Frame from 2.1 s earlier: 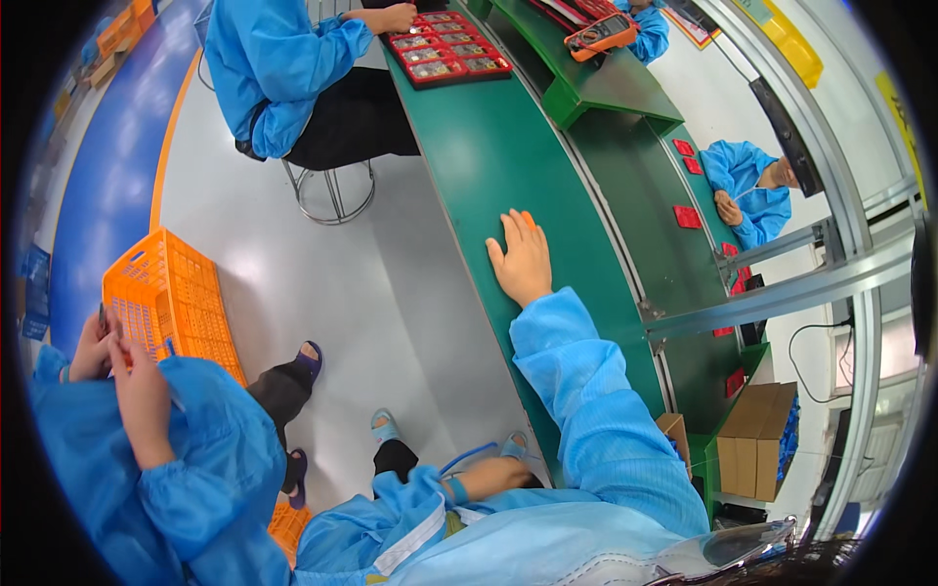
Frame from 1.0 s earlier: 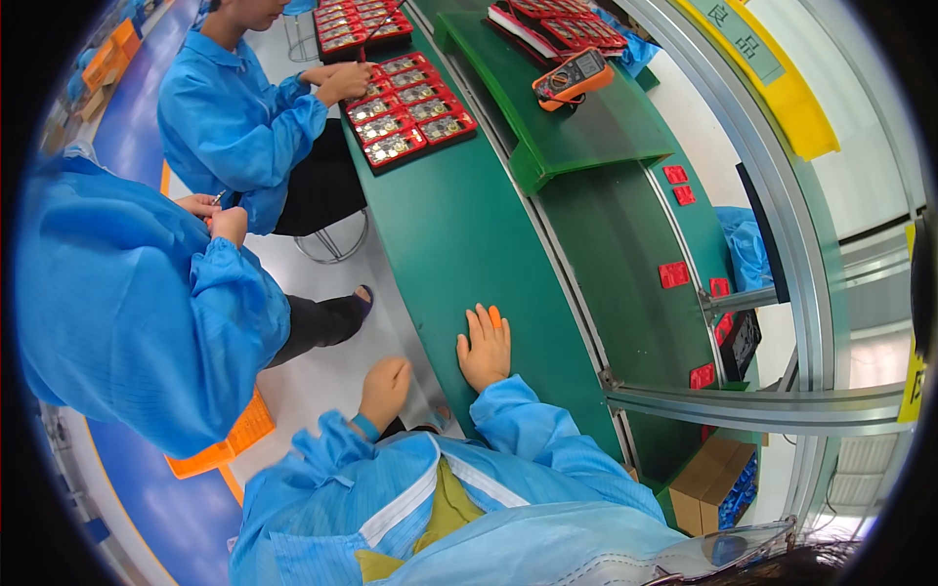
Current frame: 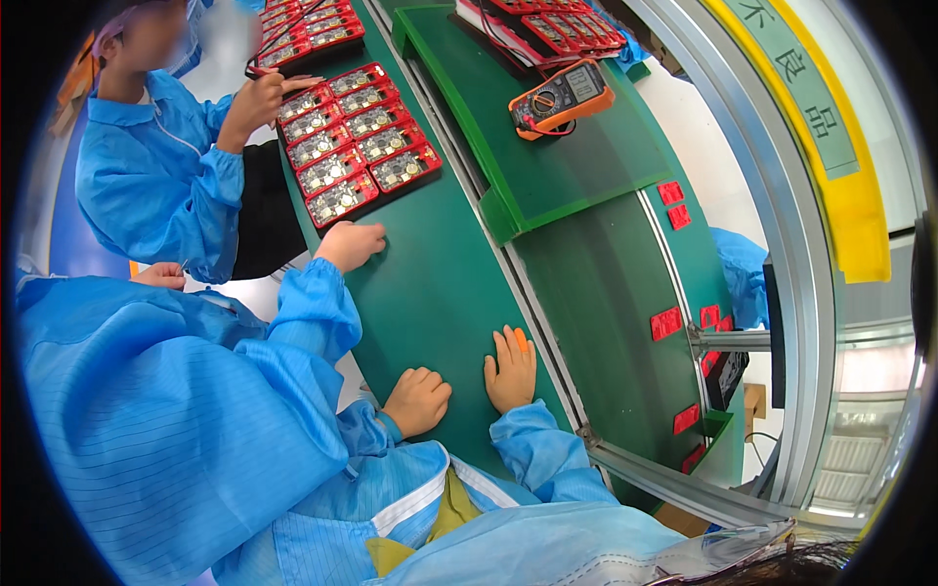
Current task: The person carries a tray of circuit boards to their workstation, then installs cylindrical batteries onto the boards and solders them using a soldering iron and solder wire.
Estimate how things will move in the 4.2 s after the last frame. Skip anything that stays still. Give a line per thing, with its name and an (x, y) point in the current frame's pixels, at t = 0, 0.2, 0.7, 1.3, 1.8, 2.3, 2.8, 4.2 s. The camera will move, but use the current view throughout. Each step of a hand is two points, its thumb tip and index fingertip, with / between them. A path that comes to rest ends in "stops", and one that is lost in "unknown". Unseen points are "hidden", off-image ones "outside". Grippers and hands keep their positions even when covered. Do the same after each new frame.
left hand: (443, 398)/(442, 395) (441, 402)/(439, 399) (445, 397)/(442, 395) (383, 309)/(377, 309) (394, 400)/(393, 396) (504, 354)/(502, 353) (506, 364)/(508, 357) (519, 383)/(516, 378)
right hand: (491, 358)/(498, 333) (487, 361)/(493, 337) (493, 355)/(499, 329) (447, 298)/(456, 270) (467, 303)/(479, 283) (515, 330)/(521, 309) unknown

